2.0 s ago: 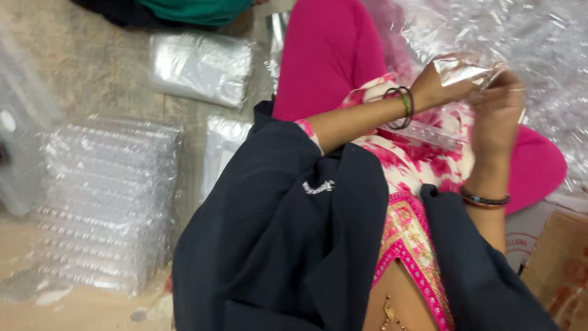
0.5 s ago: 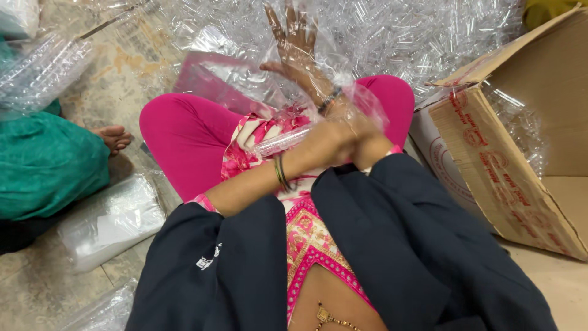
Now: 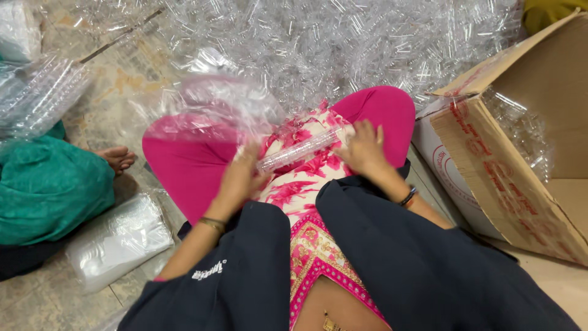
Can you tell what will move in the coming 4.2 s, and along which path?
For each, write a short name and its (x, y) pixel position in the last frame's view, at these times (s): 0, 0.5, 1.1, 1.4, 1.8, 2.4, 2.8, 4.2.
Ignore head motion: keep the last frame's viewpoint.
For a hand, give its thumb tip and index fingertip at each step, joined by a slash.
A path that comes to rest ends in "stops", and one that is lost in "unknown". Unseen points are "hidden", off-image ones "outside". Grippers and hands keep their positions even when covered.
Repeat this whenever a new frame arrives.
clear plastic bag: (216, 110) (214, 116) (203, 90) (203, 90) (246, 73) (309, 74) (306, 79) (275, 137)
stack of small clear plastic cups: (303, 150) (302, 107) (280, 53) (309, 61) (302, 100) (323, 53) (322, 56) hidden
left hand: (264, 165)/(255, 140) (282, 146)/(268, 129) (290, 75)/(287, 65) (239, 75)/(238, 52) (277, 92)/(294, 60) (281, 110)/(264, 86) (283, 100)/(288, 98) (318, 61)/(301, 42)
right hand: (334, 143)/(347, 120) (338, 90)/(348, 74) (284, 90)/(294, 59) (319, 106)/(329, 79) (316, 136)/(321, 114) (323, 93)/(309, 67) (333, 100)/(318, 79) (358, 70)/(382, 52)

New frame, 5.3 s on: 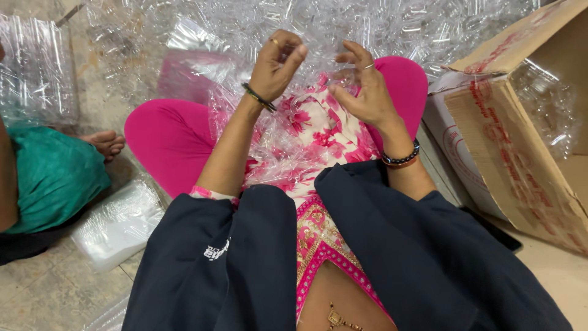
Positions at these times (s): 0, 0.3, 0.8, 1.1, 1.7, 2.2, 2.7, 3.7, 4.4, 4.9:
stack of small clear plastic cups: (296, 57) (289, 54) (310, 54) (311, 69) (311, 96) (296, 100) (310, 117) (294, 46) (269, 75) (282, 76)
left hand: (304, 49)/(300, 52) (305, 61)/(291, 55) (317, 83)/(293, 16) (318, 90)/(298, 35) (308, 107)/(313, 68) (302, 105)/(299, 92) (317, 129)/(314, 106) (308, 46)/(292, 18) (280, 79)/(262, 59) (297, 98)/(274, 51)
right hand: (332, 88)/(348, 42) (357, 53)/(382, 15) (300, 68)/(326, 34) (297, 83)/(315, 49) (307, 115)/(305, 78) (355, 64)/(347, 57) (316, 100)/(317, 97) (330, 39)/(326, 26) (292, 72)/(296, 72) (306, 64)/(309, 46)

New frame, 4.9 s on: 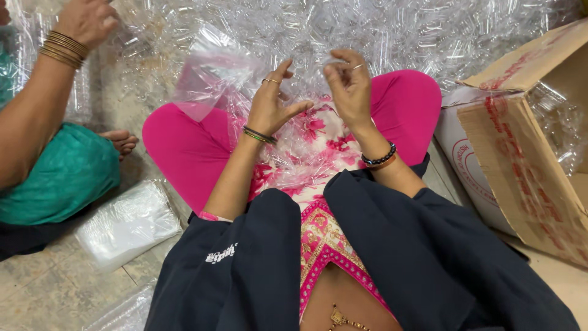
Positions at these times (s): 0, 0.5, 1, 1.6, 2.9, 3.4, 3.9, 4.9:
stack of small clear plastic cups: (296, 85) (294, 89) (334, 105) (329, 80) (301, 65) (287, 105) (310, 88) (317, 93)
left hand: (309, 108)/(289, 60) (295, 83)/(292, 62) (328, 123)/(335, 84) (322, 101)/(317, 69) (297, 91)/(288, 59) (270, 139)/(250, 113) (268, 100)/(278, 116) (270, 96)/(296, 112)
right hand: (320, 75)/(324, 57) (374, 52)/(400, 27) (345, 118)/(341, 94) (371, 57)/(342, 64) (352, 6)/outside (322, 82)/(320, 68) (353, 61)/(362, 40) (338, 80)/(375, 46)

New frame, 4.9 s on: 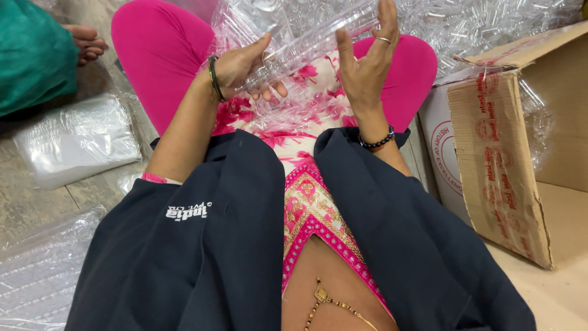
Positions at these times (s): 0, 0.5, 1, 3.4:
left hand: (265, 35)/(288, 64) (264, 21)/(290, 34) (316, 20)/(321, 25) outside
right hand: (338, 34)/(384, 4) (314, 61)/(386, 7) (317, 54)/(347, 12) (379, 34)/(380, 43)

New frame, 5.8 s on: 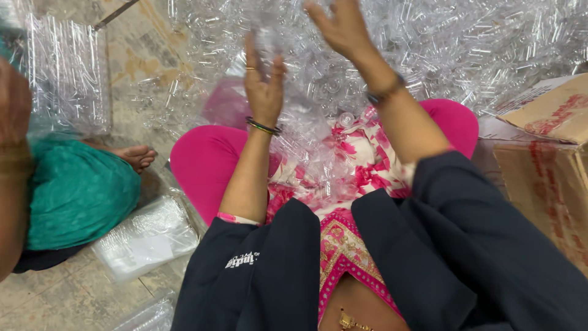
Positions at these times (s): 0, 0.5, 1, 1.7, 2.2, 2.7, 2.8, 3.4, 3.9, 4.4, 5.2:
stack of small clear plastic cups: (267, 41) (260, 32) (281, 31) (376, 90) (388, 112) (393, 118) (395, 119) (410, 112) (406, 114) (402, 112) (428, 92)
left hand: (283, 59)/(254, 33) (272, 52)/(242, 28) (288, 61)/(262, 31) (350, 129)/(348, 91) (349, 157)/(346, 118) (350, 126)/(355, 133) (351, 124)/(355, 137) (371, 135)/(372, 121) (360, 114)/(364, 126) (347, 102)/(376, 106) (404, 181)/(394, 130)

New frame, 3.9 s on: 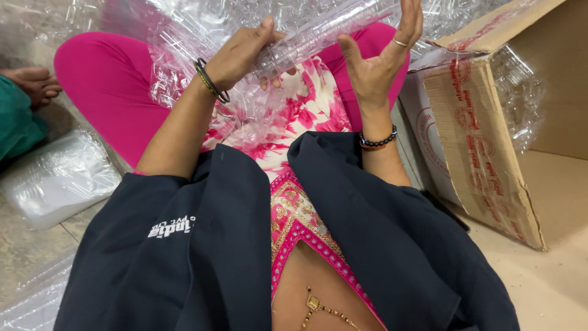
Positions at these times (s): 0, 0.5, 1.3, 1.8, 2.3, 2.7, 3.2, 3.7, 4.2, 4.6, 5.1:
clear plastic bag: (211, 78) (211, 78) (211, 78) (213, 63) (220, 66) (225, 71) (231, 82) (238, 80) (244, 77) stops
stack of small clear plastic cups: (326, 32) (319, 27) (346, 4) (327, 27) (327, 72) (297, 91) (238, 58) (243, 79) stops
left hand: (269, 23)/(287, 49) (245, 1)/(294, 22) (322, 107)/(303, 41) (272, 80)/(262, 68) (272, 98)/(290, 92) (287, 115)/(312, 77) (303, 143)/(344, 115) (301, 147)/(314, 137) (287, 7)/outside outside (285, 24)/(288, 8)
right hand: (342, 36)/(408, 1) (321, 57)/(398, 5) (320, 56)/(349, 21) (309, 109)/(318, 78) (350, 109)/(358, 80) (355, 134)/(357, 106) (297, 132)/(288, 116) (343, 108)/(341, 86) outside outside (288, 59)/(303, 23)

